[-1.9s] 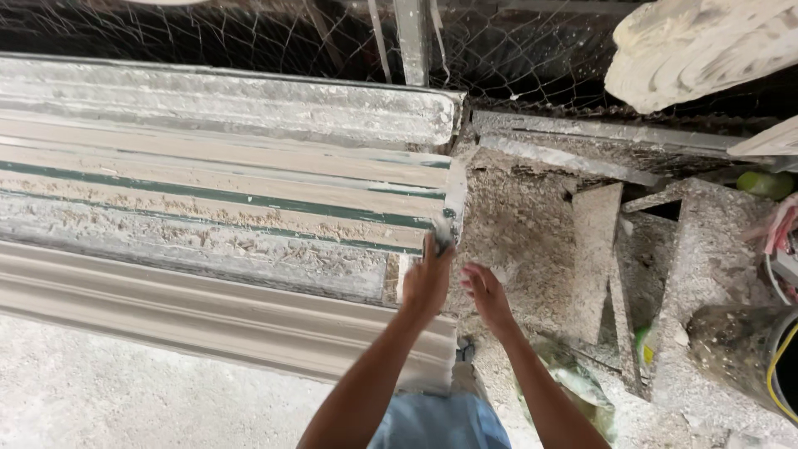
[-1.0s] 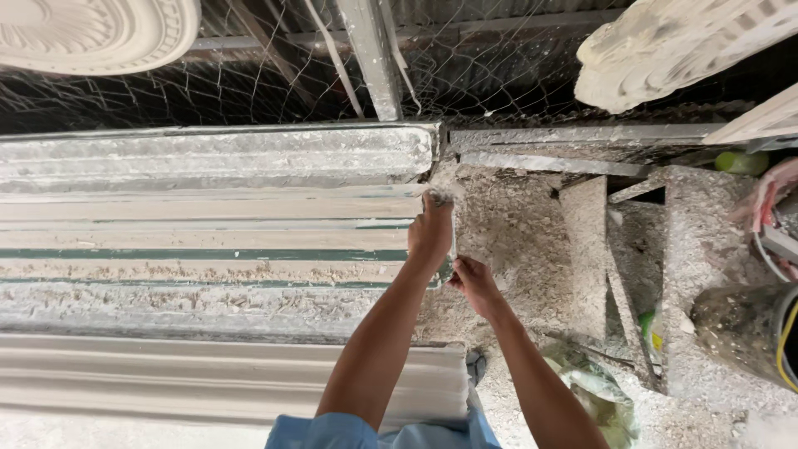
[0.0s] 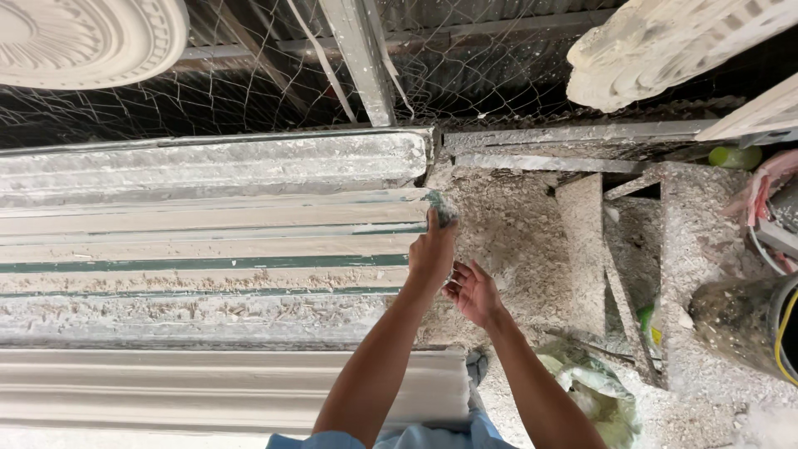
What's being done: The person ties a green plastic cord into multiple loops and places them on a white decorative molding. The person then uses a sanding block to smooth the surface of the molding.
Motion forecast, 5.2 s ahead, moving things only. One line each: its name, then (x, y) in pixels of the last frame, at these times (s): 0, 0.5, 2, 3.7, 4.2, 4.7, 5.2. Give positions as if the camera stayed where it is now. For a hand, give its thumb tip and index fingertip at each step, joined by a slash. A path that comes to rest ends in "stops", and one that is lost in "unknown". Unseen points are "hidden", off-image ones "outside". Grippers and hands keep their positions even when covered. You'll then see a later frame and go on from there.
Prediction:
metal scraper with purple and yellow handle: (441, 217) (451, 258) (395, 240) (380, 214) (316, 442) (282, 432) outside
left hand: (444, 239)/(455, 222) (451, 287)/(458, 256) (397, 260)/(407, 231) (392, 233)/(385, 199) (334, 436)/(302, 426) (279, 437)/(285, 427) outside
right hand: (471, 253)/(441, 259) (485, 258)/(451, 263) (452, 205)/(431, 214) (475, 163)/(481, 176) (454, 220)/(454, 226) unknown

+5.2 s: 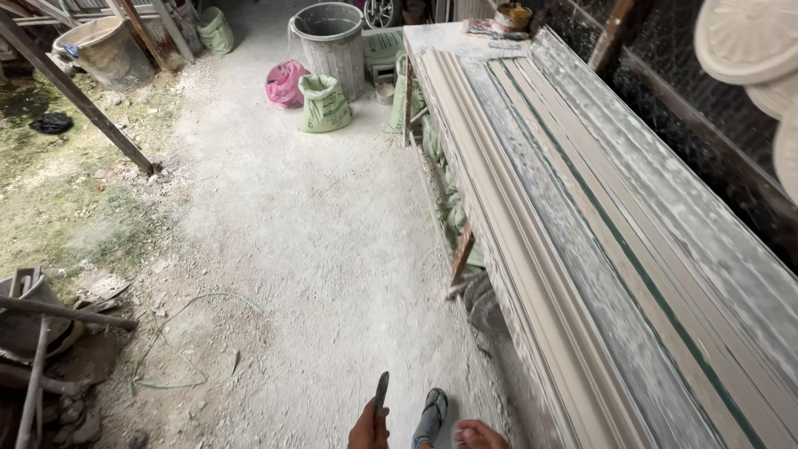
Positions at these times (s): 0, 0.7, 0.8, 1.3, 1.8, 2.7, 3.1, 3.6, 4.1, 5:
metal scraper with purple and yellow handle: (380, 394) (364, 282) (364, 274) (392, 174) (460, 162) (509, 124) (507, 124) (509, 128) (507, 116) (507, 126)
left hand: (384, 397)/(381, 388) (373, 271)/(372, 277) (374, 257)/(375, 268) (393, 159)/(400, 175) (455, 155)/(454, 170) (503, 130)/(512, 118) (501, 129)/(510, 117) (500, 133)/(510, 121) (495, 119)/(509, 110) (493, 112)/(502, 129)
right hand: (451, 407)/(440, 412) (454, 257)/(440, 268) (444, 251)/(442, 247) (422, 212)/(436, 199) (455, 167)/(470, 159) (507, 122)/(515, 124) (506, 121)/(514, 123) (505, 117)/(514, 120) (500, 114)/(511, 121) (485, 220)/(504, 231)

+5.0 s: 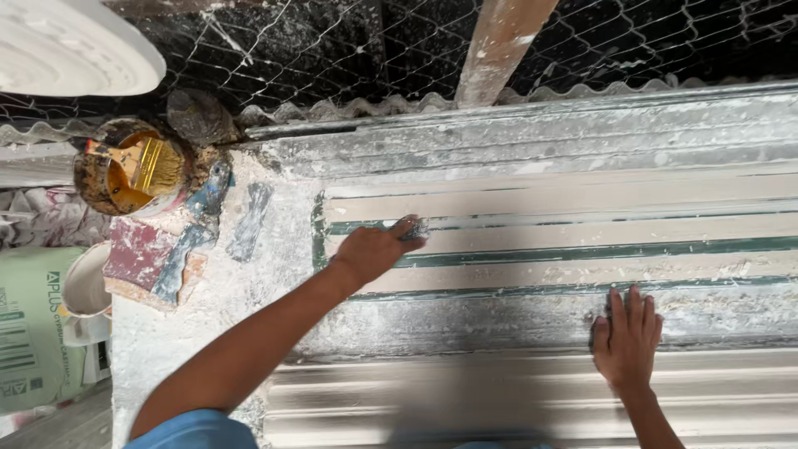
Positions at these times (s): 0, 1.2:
metal scraper with purple and yellow handle: (410, 231) (426, 222)
left hand: (374, 248)/(415, 241) (407, 240)/(437, 239)
right hand: (602, 318)/(614, 290) (575, 318)/(594, 291)

